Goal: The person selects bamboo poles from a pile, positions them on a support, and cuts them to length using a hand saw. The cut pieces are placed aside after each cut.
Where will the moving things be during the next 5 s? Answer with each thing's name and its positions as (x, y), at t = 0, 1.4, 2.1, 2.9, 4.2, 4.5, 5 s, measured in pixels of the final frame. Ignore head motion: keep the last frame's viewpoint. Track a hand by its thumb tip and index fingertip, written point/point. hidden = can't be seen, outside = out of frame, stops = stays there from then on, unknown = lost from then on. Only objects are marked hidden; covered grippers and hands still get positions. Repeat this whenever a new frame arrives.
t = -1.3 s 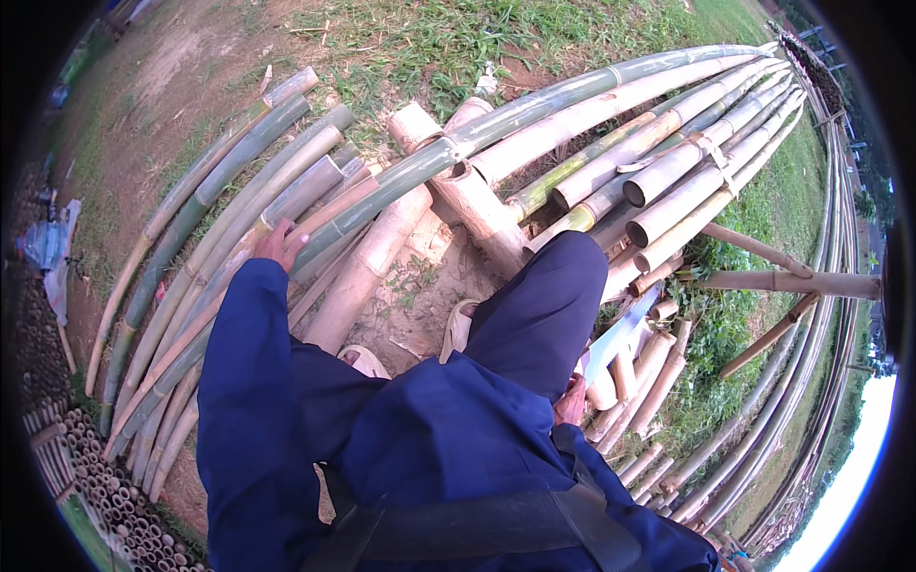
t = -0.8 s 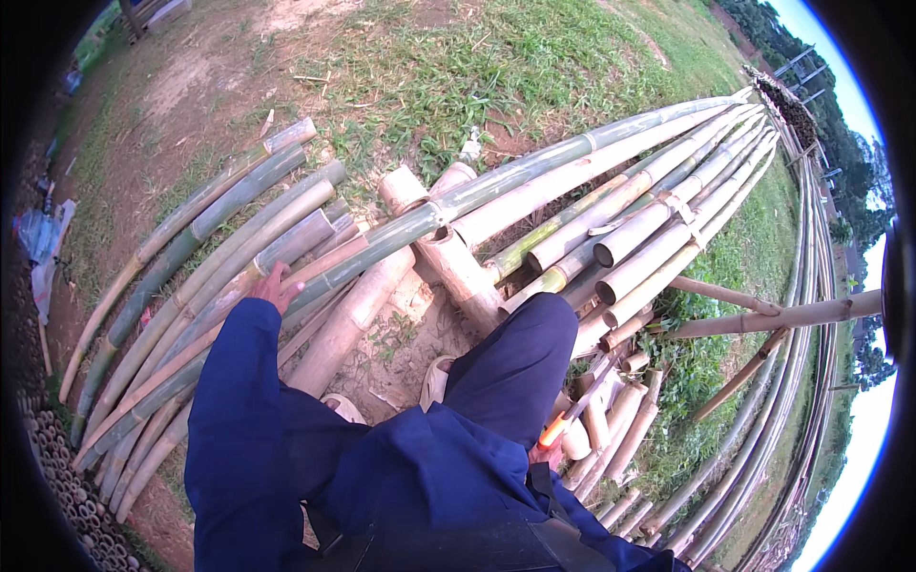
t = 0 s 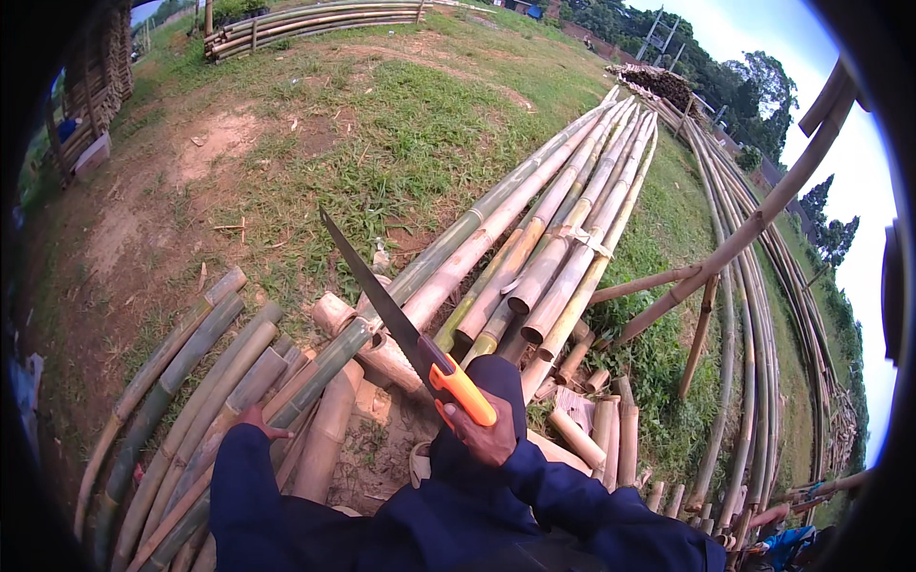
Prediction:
hand saw with orange handle: (408, 336) (365, 397) (376, 416) (332, 372) (381, 415) (336, 373) (332, 373)
long green bamboo pole: (375, 317) (352, 337) (343, 341) stops
thin tan bamboo measuring strip: (205, 479) (209, 473) (207, 477) (203, 476) (206, 479) (201, 472) (193, 453)
left hand: (289, 437)/(261, 407) (293, 435)/(269, 413) (290, 436)/(266, 413) (292, 433)/(271, 414) (290, 434)/(268, 413) (289, 419)/(265, 401) (272, 403)/(249, 386)
right hand: (446, 413)/(446, 399) (399, 442)/(401, 434) (412, 464)/(412, 456) (377, 427)/(390, 433) (423, 463)/(422, 457) (373, 421)/(381, 422) (372, 422)/(379, 423)

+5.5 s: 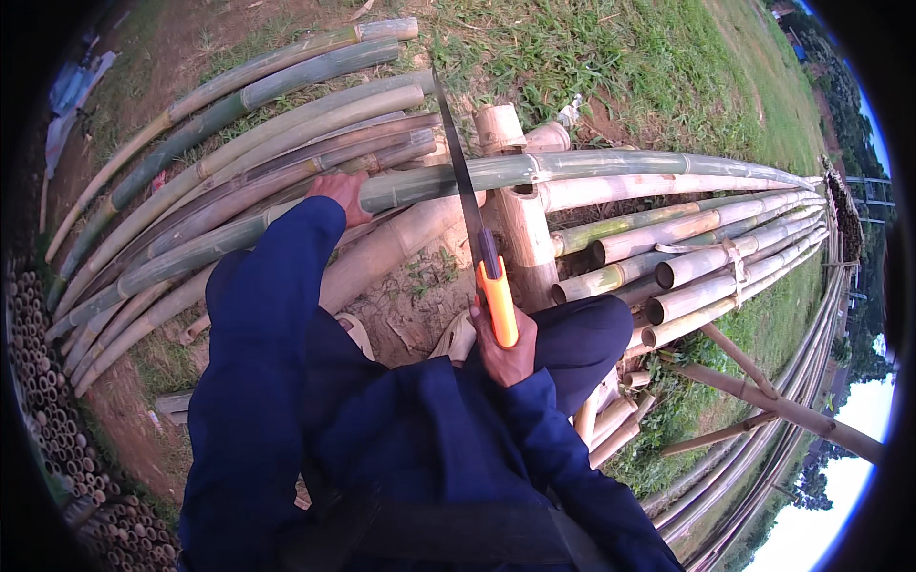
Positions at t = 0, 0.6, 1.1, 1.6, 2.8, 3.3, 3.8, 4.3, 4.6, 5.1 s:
hand saw with orange handle: (474, 222) (474, 223) (466, 169) (476, 187) (464, 148) (457, 112) (490, 200) (490, 230) (467, 151) (490, 199)
long green bamboo pole: (501, 172) (500, 169) (496, 120) (500, 120) (499, 114) (496, 107) (494, 113) (498, 119) stops
left hand: (364, 217)/(357, 183) (366, 214)/(359, 180) (359, 165)/(355, 129) (358, 164)/(355, 123) (357, 161)/(356, 125) (359, 155)/(355, 115) (359, 160)/(355, 119) (356, 170)/(350, 131) stops
right hand: (474, 315)/(479, 313) (478, 306)/(480, 302) (467, 254)/(472, 258) (479, 279)/(483, 277) (468, 225)/(471, 225) (457, 191)/(464, 202) (503, 287)/(504, 277) (505, 325)/(505, 306) (484, 246)/(486, 232) (507, 288)/(506, 277)

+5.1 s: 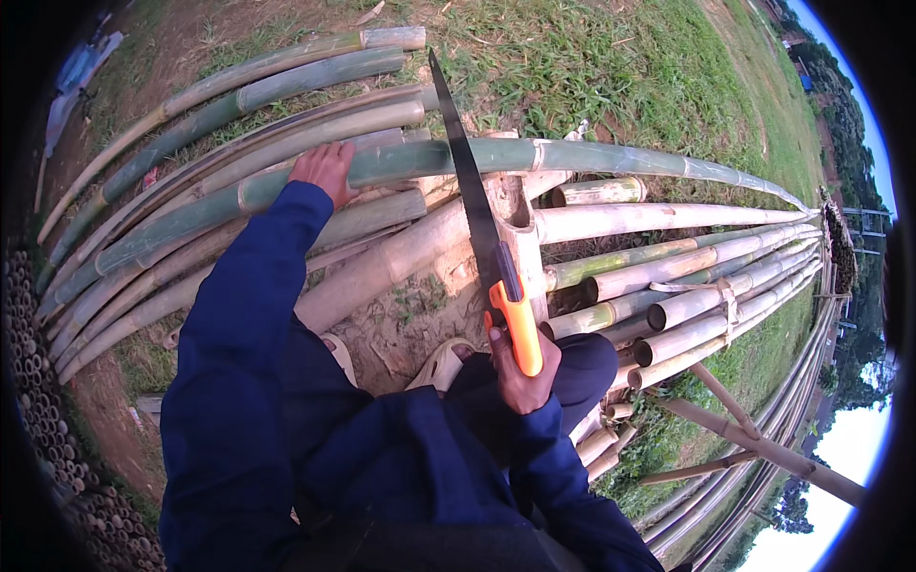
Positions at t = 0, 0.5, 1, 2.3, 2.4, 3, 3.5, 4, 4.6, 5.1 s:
hand saw with orange handle: (484, 236) (477, 224) (473, 238) (469, 211) (472, 241) (486, 294) (485, 294) (486, 291) (471, 237) (496, 292)
right hand: (494, 331)/(494, 318) (487, 336)/(486, 330) (477, 338)/(480, 334) (472, 306)/(475, 308) (478, 334)/(481, 329) (487, 391)/(491, 371) (488, 402)/(492, 381) (489, 380)/(493, 358) (471, 324)/(477, 316) (505, 395)/(510, 375)

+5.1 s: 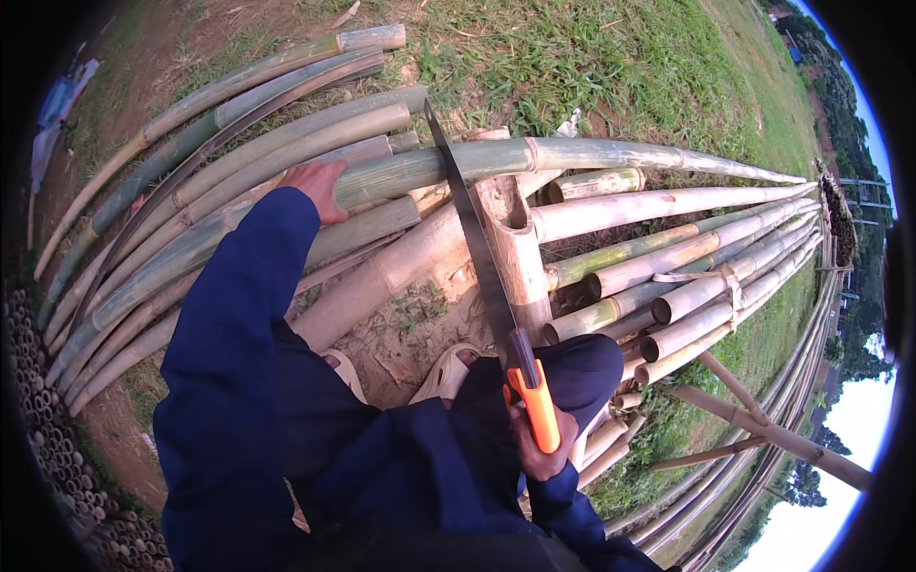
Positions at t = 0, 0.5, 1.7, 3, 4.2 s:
hand saw with orange handle: (497, 300) (487, 284) (461, 224) (626, 437) (597, 412)
long green bamboo pole: (495, 156) (486, 147) (492, 149) (592, 143) (543, 140)
left hand: (337, 215)/(338, 166) (332, 206)/(335, 158) (337, 214)/(340, 165) (458, 168)/(454, 116) (250, 222)/(247, 175)
right hand: (512, 405)/(515, 384) (501, 372)/(505, 357) (472, 318)/(478, 307) (576, 461)/(581, 466) (588, 414)/(619, 409)

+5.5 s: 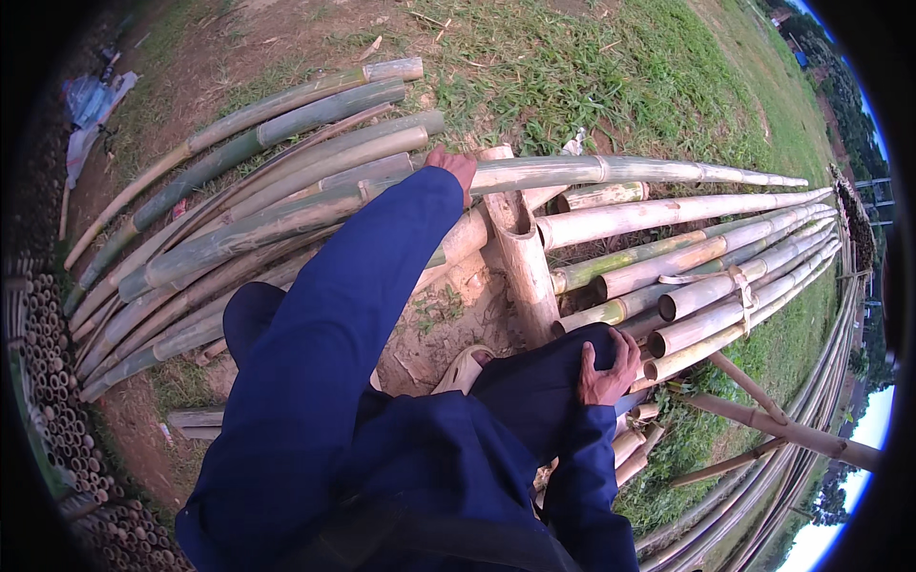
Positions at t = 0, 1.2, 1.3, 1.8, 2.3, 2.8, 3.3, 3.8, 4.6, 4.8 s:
long green bamboo pole: (479, 177) (395, 233) stops
thin tan bamboo measuring strip: (236, 179) (236, 179) (196, 214) (193, 235) (167, 285) (154, 295) (192, 293) (215, 292) (285, 257) (286, 257)
left hand: (461, 200)/(460, 167) (255, 187)/(246, 166) (274, 176)/(262, 159) (283, 189)/(279, 175) (285, 224)/(306, 199) (317, 251)/(307, 229) (360, 265)/(326, 245) (421, 260)/(382, 235) (415, 248)/(397, 196) (413, 256)/(394, 202)
right hand: (588, 346)/(613, 329) (590, 341)/(619, 323) (594, 343)/(621, 325) (591, 324)/(617, 302) (383, 213)/(371, 178) (426, 217)/(427, 200) (528, 226)/(534, 205) (576, 217)/(577, 194) (530, 207)/(530, 183) (527, 208)/(526, 185)

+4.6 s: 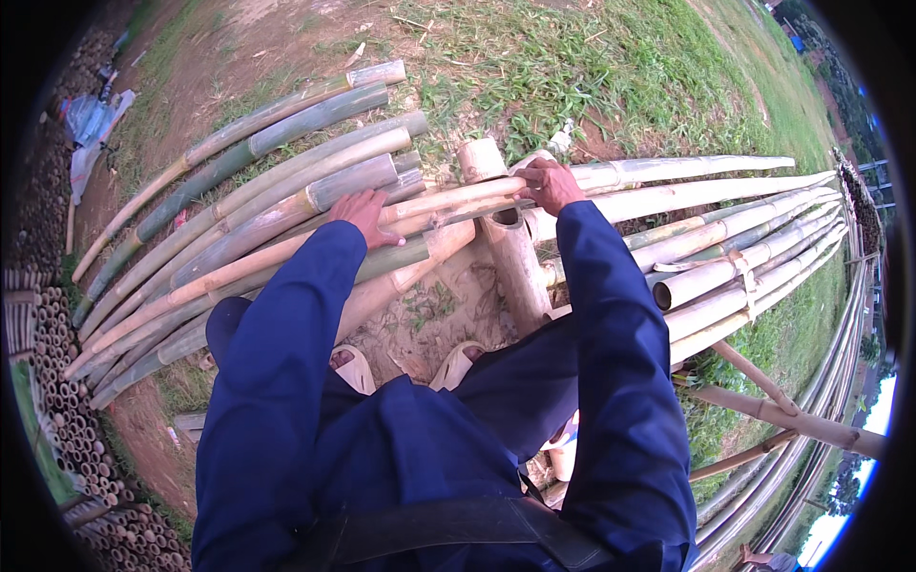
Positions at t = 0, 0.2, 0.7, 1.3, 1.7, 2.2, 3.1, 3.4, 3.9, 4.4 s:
hand saw with orange handle: (570, 429) (570, 429) (570, 429) (570, 429) (570, 429) (570, 429) (598, 408) (593, 410) (597, 408) (629, 434)
long green bamboo pole: (494, 203) (494, 203) (493, 202) (475, 199) (474, 194) (521, 187) (535, 181) (541, 185) (519, 188) (514, 193)
thin tan bamboo measuring strip: (272, 257) (273, 257) (270, 260) (265, 266) (278, 259) (328, 237) (375, 208) (383, 205) (364, 216) (277, 248)
left hand: (401, 245)/(382, 195) (399, 253)/(380, 201) (389, 246)/(378, 227) (251, 297)/(247, 260) (282, 290)/(263, 226) (356, 252)/(346, 210) (351, 237)/(342, 197) (352, 236)/(344, 199) (356, 241)/(344, 207) (361, 242)/(350, 206)
right hand: (516, 199)/(515, 175) (514, 200)/(512, 178) (512, 206)/(523, 171) (372, 248)/(376, 210) (372, 235)/(370, 211) (393, 249)/(395, 211) (531, 402)/(548, 401) (519, 396)/(531, 391) (543, 400)/(557, 397) (601, 426)/(610, 431)

